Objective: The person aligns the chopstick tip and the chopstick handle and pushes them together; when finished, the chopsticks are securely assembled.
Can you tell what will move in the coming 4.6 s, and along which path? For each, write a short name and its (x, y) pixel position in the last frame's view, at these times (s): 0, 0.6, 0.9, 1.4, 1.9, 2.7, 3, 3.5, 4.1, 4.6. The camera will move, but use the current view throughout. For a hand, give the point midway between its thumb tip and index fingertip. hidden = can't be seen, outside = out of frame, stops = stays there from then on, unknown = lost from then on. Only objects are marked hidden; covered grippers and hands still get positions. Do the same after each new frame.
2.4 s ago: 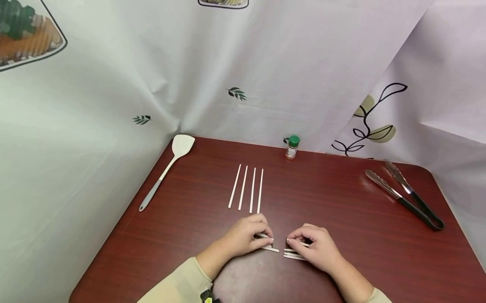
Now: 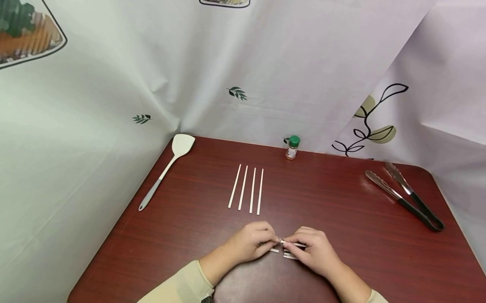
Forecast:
white chopstick handle: (267, 242) (268, 243) (268, 243) (268, 244) (268, 243) (272, 227) (280, 222) (278, 219) (273, 223) (273, 223)
white chopstick tip: (296, 244) (297, 245) (297, 246) (297, 245) (296, 245) (303, 219) (303, 209) (294, 200) (279, 194) (278, 196)
left hand: (276, 246) (277, 247) (277, 246) (276, 248) (277, 246) (273, 228) (273, 231) (273, 233) stops
right hand: (281, 248) (281, 249) (280, 248) (280, 249) (279, 247) (303, 218) (305, 205) (292, 199) (275, 193) (273, 197)

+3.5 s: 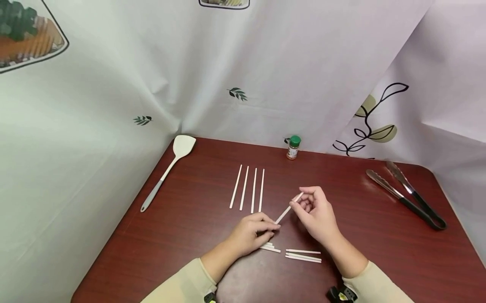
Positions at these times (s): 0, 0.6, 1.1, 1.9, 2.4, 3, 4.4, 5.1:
white chopstick handle: (279, 219) (275, 223) (275, 223) (271, 215) (270, 209) stops
white chopstick tip: (295, 200) (281, 194) (279, 196) (273, 190) (271, 185) (272, 184) stops
left hand: (275, 233) (275, 234) (274, 236) (270, 228) (269, 219) (269, 217) (267, 212) (267, 229)
right hand: (293, 199) (276, 193) (274, 198) (268, 195) (267, 190) (267, 188) (277, 186) (301, 209)

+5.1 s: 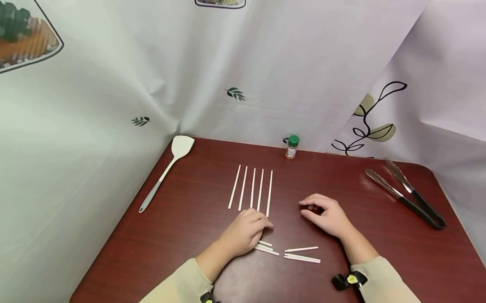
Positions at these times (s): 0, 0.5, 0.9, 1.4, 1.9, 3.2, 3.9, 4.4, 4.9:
white chopstick tip: (302, 257) (302, 257) (302, 257) (296, 252) (296, 253) (290, 256) stops
white chopstick tip: (302, 259) (302, 259) (302, 259) (295, 254) (295, 255) (290, 259) stops
left hand: (266, 229) (267, 244) (267, 253) (266, 251) (267, 252) (265, 253) (270, 240) (272, 245) (277, 251)
right hand: (300, 209) (299, 232) (293, 251) (291, 257) (290, 258) (292, 245) (287, 249) (286, 253) (284, 256)

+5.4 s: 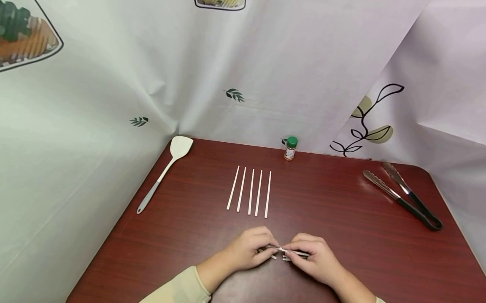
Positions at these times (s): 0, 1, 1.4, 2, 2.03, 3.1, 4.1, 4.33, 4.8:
white chopstick handle: (269, 247) (269, 247) (269, 248) (270, 248) (269, 248) (274, 236) (287, 234) (288, 232) (284, 232)
white chopstick tip: (297, 252) (298, 251) (298, 251) (298, 251) (298, 251) (306, 225) (295, 201) (292, 201) (284, 203)
left hand: (276, 253) (275, 252) (276, 254) (276, 254) (276, 253) (276, 242) (286, 245) (287, 243) (283, 241)
right hand: (283, 255) (286, 255) (285, 256) (283, 255) (284, 255) (301, 227) (293, 198) (290, 196) (283, 198)

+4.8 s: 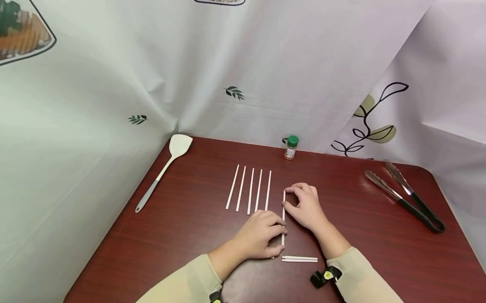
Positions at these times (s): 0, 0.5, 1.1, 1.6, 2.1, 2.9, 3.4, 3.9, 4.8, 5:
white chopstick handle: (283, 232) (281, 229) (280, 218) (278, 213) (278, 209) stops
white chopstick tip: (284, 204) (282, 200) (280, 192) (280, 187) stops
left hand: (282, 242) (281, 238) (280, 230) (278, 226) (277, 221) (271, 220) (271, 219) (270, 218) (275, 229) (275, 233)
right hand: (283, 198) (278, 202) (277, 203) (275, 206) (276, 204) (275, 204) (273, 206) (273, 205) (285, 212) (287, 220)

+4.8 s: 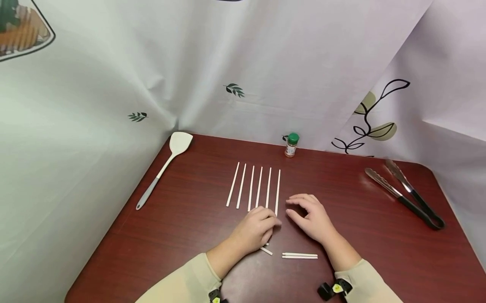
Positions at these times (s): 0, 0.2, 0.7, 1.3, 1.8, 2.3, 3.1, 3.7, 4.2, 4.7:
white chopstick tip: (300, 254) (300, 254) (300, 254) (299, 255) (300, 254) (300, 254) (303, 253) (304, 247) (308, 248) (304, 253)
left hand: (275, 227) (275, 231) (270, 245) (267, 252) (268, 249) (271, 250) (271, 249) (271, 242) (271, 241) (276, 248)
right hand: (285, 209) (287, 218) (292, 239) (288, 262) (288, 261) (290, 262) (291, 260) (292, 249) (292, 249) (289, 256)

